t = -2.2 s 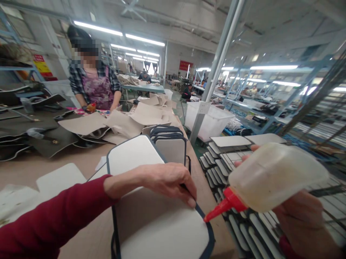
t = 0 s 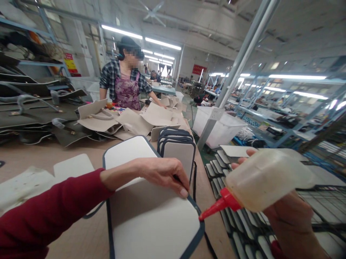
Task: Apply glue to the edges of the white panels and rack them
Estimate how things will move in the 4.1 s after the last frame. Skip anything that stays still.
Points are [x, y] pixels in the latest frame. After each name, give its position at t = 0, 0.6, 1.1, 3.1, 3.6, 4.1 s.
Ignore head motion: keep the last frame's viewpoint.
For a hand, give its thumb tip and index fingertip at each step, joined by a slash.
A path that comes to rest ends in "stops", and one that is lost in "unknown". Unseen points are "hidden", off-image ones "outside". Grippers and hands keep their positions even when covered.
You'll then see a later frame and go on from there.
white panel with dark trim: [147, 205] [146, 200] [143, 201] [138, 193] [147, 198] [158, 197]
glue bottle with red nozzle: [262, 181] [280, 194] [269, 198] hidden hidden [286, 208]
left hand: [188, 200]/[186, 204] [184, 182]/[177, 186] [181, 177]/[174, 182] [173, 155]/[168, 161] [175, 154]/[169, 159] [177, 155]/[167, 160]
right hand: [275, 183]/[254, 155] [290, 197]/[279, 171] [280, 204]/[274, 177] unknown

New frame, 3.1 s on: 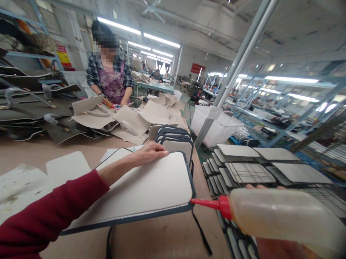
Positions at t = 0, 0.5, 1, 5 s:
white panel with dark trim: [135, 191] [144, 196] [155, 195] [187, 165]
left hand: [171, 154]/[166, 159] [173, 152]/[166, 157] [175, 154]/[165, 158] [195, 124]/[196, 126]

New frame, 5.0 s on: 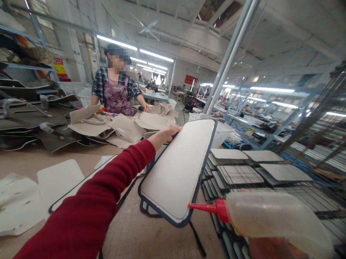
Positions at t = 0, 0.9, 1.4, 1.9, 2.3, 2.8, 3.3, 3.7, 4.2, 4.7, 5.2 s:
white panel with dark trim: [180, 167] [177, 149] [181, 138] [191, 149] [186, 165] [174, 168] [159, 170] [148, 185] [147, 186] [146, 185] [143, 185]
glue bottle with red nozzle: hidden [273, 216] [243, 204] [224, 197] [215, 193] [224, 196] [235, 200] [265, 172] [263, 176] [266, 182] [266, 187]
left hand: [185, 129]/[187, 131] [169, 122]/[170, 120] [161, 119]/[162, 116] [159, 145]/[161, 138] [145, 178]/[148, 171] [175, 153]/[178, 142] [171, 155]/[177, 147] [162, 163]/[171, 157] [160, 162]/[170, 158] [157, 160]/[167, 156] [153, 159]/[164, 153]

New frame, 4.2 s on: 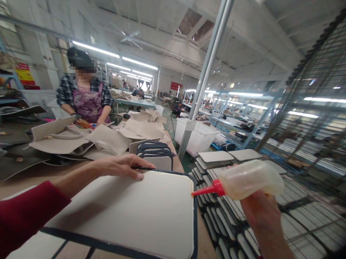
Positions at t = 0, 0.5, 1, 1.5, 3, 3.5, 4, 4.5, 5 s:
white panel with dark trim: [130, 211] [129, 210] [125, 210] [126, 208] [127, 204] [139, 206] [146, 204] [146, 210] [149, 207]
glue bottle with red nozzle: [248, 181] [251, 187] [251, 193] [250, 192] [256, 206] [251, 203] [246, 201] [237, 200] [230, 205]
left hand: [144, 179]/[157, 171] [141, 177]/[153, 170] [137, 176]/[150, 167] [139, 175]/[152, 171] [138, 174]/[149, 165] [144, 179]/[152, 170] [148, 181]/[154, 170] [150, 179]/[154, 169] [152, 175]/[154, 167]
right hand: [257, 185]/[252, 165] [258, 193]/[251, 168] [262, 198]/[250, 172] [257, 195]/[250, 173] [254, 209]/[269, 195] [250, 204]/[262, 198] [244, 202]/[251, 195] [238, 202]/[245, 203] [232, 208]/[235, 202]

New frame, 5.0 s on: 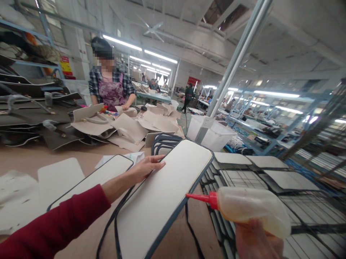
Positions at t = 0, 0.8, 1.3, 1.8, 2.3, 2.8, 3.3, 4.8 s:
white panel with dark trim: [164, 193] [171, 180] [172, 176] [173, 174] [180, 188] [192, 188] [209, 196] [278, 238]
glue bottle with red nozzle: [249, 208] [237, 210] [233, 213] [238, 194] [242, 176] [258, 184] [278, 222] outside
left hand: [169, 164]/[171, 158] [171, 154]/[169, 149] [169, 152]/[167, 146] [171, 150]/[167, 145] [183, 164]/[187, 158] [193, 172]/[199, 164] [213, 180]/[217, 171] [282, 220]/[279, 210]
right hand: [251, 212]/[255, 206] [238, 212]/[241, 214] [231, 217]/[235, 218] unknown

